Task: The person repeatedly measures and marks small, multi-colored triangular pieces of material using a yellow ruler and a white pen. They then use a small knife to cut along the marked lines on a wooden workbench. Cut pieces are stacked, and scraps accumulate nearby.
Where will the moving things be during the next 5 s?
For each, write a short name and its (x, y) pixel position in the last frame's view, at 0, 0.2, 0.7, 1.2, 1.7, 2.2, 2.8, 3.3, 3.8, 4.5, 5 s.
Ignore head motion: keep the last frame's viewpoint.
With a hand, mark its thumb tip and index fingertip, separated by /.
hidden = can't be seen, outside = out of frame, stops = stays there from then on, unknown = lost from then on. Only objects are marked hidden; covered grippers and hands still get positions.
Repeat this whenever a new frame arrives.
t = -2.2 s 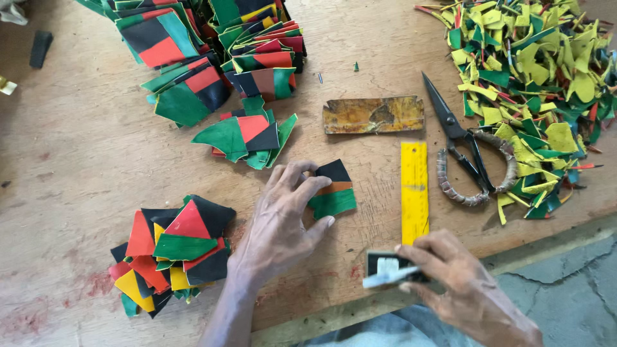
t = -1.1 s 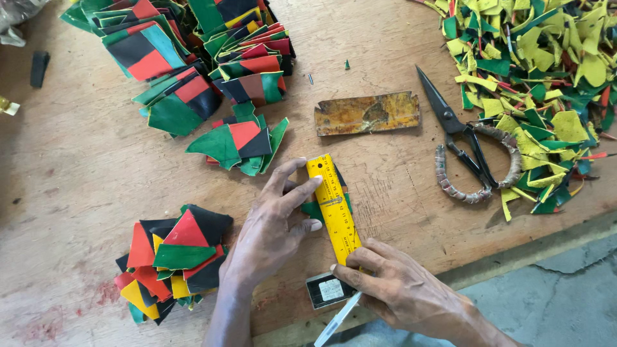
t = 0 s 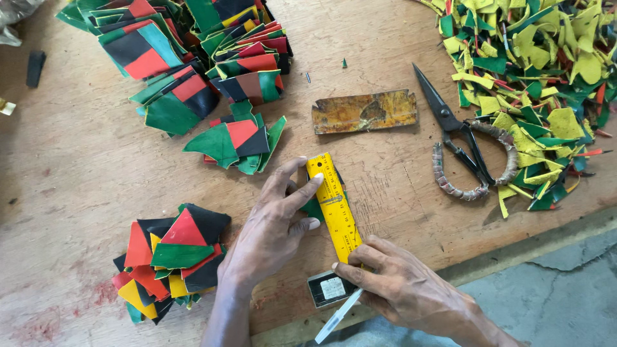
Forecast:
yellow try square ruler: (336, 218) (337, 217) (338, 216) (342, 218) (341, 217) (340, 218) (339, 219) (389, 209) (391, 200) (369, 208) (332, 219)
white pen: (339, 315) (340, 316) (340, 316) (421, 276) (420, 210) (408, 188) (326, 287) (374, 279) (383, 278) (359, 305) (322, 316)
green, brown and black patch: (314, 206) (314, 206) (314, 206) (314, 206) (314, 206) (314, 206) (314, 206) (323, 209) (330, 214) (326, 194) (338, 182)
left hand: (315, 229)/(322, 178) (316, 230)/(322, 179) (317, 229)/(323, 177) (335, 222)/(319, 179) (335, 221)/(331, 180) (336, 222)/(330, 182) (317, 212)/(312, 160) (328, 217)/(317, 150) (344, 239)/(322, 187) (320, 225)/(317, 183) (311, 222)/(317, 176)
right hand: (363, 300)/(336, 269) (364, 299)/(337, 269) (363, 299)/(336, 269) (379, 266)/(363, 254) (370, 215)/(372, 205) (360, 194)/(361, 183) (355, 305)/(332, 252) (399, 296)/(377, 252) (407, 283)/(382, 244) (385, 299)/(363, 261) (351, 303)/(327, 268)

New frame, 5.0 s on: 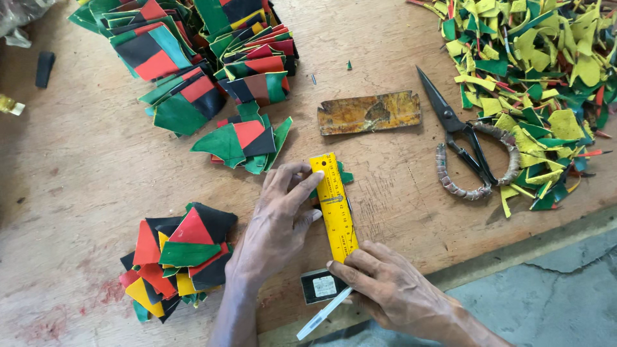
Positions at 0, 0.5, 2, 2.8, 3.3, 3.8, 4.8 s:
yellow try square ruler: (336, 217) (337, 215) (340, 217) (339, 219) (339, 220) (400, 223) (392, 220)
white pen: (326, 312) (327, 313) (415, 188) (402, 172) (365, 229) (377, 292) (373, 289)
green, brown and black patch: (342, 179) (342, 179) (342, 179) (342, 179) (342, 179) (330, 197) (239, 153)
left hand: (315, 220)/(322, 174) (317, 220)/(323, 175) (333, 220)/(333, 185) (332, 223)/(333, 187) (331, 222)/(315, 165) (327, 215)/(312, 170) (240, 182)/(215, 160)
right hand: (354, 300)/(331, 265) (356, 300)/(332, 265) (381, 206)/(371, 191) (355, 179)/(352, 175) (360, 212)/(351, 206) (380, 307)/(380, 263) (376, 307)/(376, 259)

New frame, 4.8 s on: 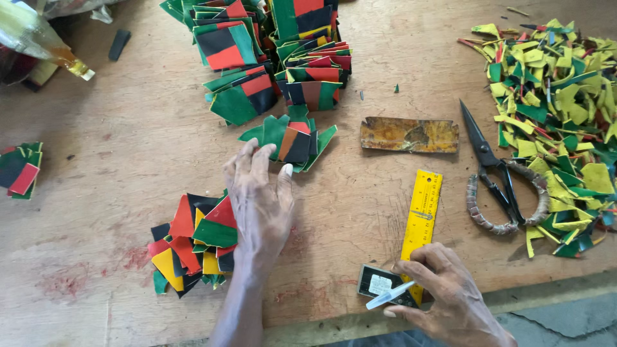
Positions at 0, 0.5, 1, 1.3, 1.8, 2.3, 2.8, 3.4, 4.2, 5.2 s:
yellow try square ruler: (419, 231) (422, 233) (421, 232) (423, 230) (425, 222) (400, 225) (378, 229) (422, 235) stops
white pen: (390, 295) (397, 298) (396, 295) (398, 298) (408, 306) (387, 329) (372, 330) (438, 159) (407, 180) (397, 162)
black, red and green patch: (222, 216) (237, 217) (279, 208) (346, 200) (368, 212) (371, 211) (359, 213) (372, 213) (368, 206) (369, 209)
rusty rectangular template plate: (410, 136) (410, 136) (410, 136) (410, 136) (410, 136) (410, 136) (410, 136) (410, 136) (400, 199) (399, 196)
left hand: (287, 168)/(269, 143) (260, 234)/(206, 175) (288, 218)/(287, 198) (339, 205)/(338, 175) (359, 215)/(366, 197) (361, 224)/(369, 196) (359, 222)/(366, 184) (366, 230)/(371, 182) (357, 194)/(363, 173) (364, 210)/(356, 159)
right hand: (391, 314)/(398, 267) (391, 315)/(397, 269) (393, 315)/(397, 269) (399, 317)/(398, 265) (411, 300)/(406, 259) (396, 314)/(386, 271) (384, 319)/(369, 274) (437, 181)/(454, 137) (409, 185)/(403, 176) (396, 179)/(407, 176)

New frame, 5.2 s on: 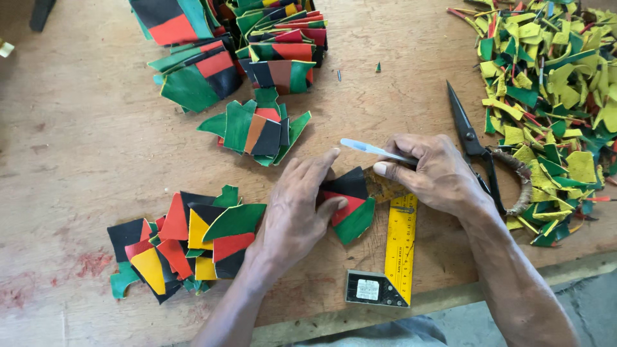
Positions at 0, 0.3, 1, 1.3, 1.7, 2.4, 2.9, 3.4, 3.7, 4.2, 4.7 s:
yellow try square ruler: (401, 232) (401, 232) (401, 232) (401, 232) (401, 232) (401, 232) (401, 232) (401, 232) (401, 224) (364, 221) (365, 218)
white pen: (378, 151) (377, 153) (376, 154) (375, 153) (377, 153) (377, 154) (421, 104) (370, 251) (370, 296) (338, 312) (348, 313)
black, red and green patch: (348, 204) (347, 207) (347, 206) (343, 204) (343, 204) (345, 206) (350, 206) (357, 206) (361, 203) (358, 208) (358, 208)
rusty rectangular template plate: (380, 186) (378, 187) (377, 188) (375, 188) (374, 188) (375, 187) (377, 142) (397, 123) stops
left hand: (343, 205)/(334, 150) (340, 193)/(336, 161) (338, 189)/(335, 167) (323, 161)/(321, 148) (316, 159)/(320, 151) (333, 198)/(341, 158) (334, 194)/(349, 168) (338, 183)/(345, 165) (345, 208)/(355, 183) (343, 210)/(354, 165) (337, 207)/(359, 178)
right hand: (377, 170)/(388, 166) (375, 173)/(385, 166) (375, 172)/(382, 165) (374, 172)/(382, 165) (375, 171)/(382, 164) (375, 172)/(382, 164) (408, 126)/(417, 123) (387, 280)/(382, 238) (386, 314)/(388, 273) (356, 314)/(350, 274) (368, 309)/(357, 269)

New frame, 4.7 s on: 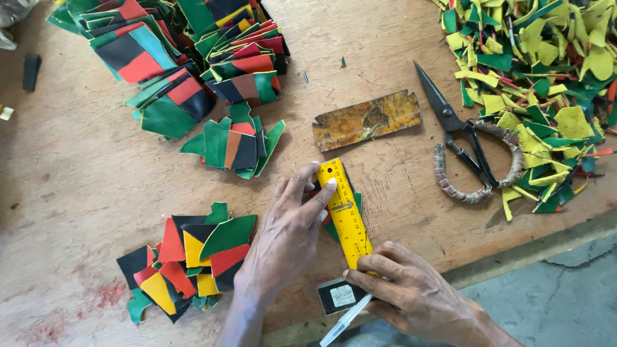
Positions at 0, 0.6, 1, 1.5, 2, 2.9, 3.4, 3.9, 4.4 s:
white pen: (347, 319) (346, 320) (348, 319) (349, 320) (349, 320) (429, 220) (426, 218) (406, 176) (406, 176)
left hand: (318, 216)/(334, 184) (323, 216)/(334, 183) (327, 214)/(334, 183) (327, 214)/(333, 184) (349, 231)/(333, 180) stops
right hand: (368, 313)/(349, 274) (366, 314)/(347, 274) (370, 316)/(348, 274) (369, 317)/(347, 274) (366, 317)/(347, 274) (384, 219)/(382, 211) (378, 219)/(378, 209) (364, 175)/(363, 168) (363, 177)/(362, 169)

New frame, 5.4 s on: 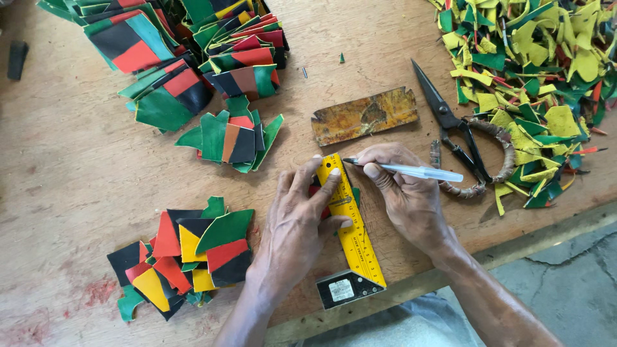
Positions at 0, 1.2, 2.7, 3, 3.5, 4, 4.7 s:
yellow try square ruler: (351, 217) (413, 213) (347, 221) stops
white pen: (406, 170) (387, 283) (343, 318) (343, 316) (344, 318) stops
black, red and green patch: (326, 210) (342, 201) (353, 195) stops
left hand: (347, 225)/(337, 176) (328, 205)/(314, 152) (324, 223)/(324, 180) (323, 224)/(330, 177) (323, 224)/(330, 179) (324, 223)/(331, 179) (333, 227)/(329, 180)
right hand: (364, 170)/(361, 160) (392, 306)/(393, 253) (365, 306)/(343, 272) stops

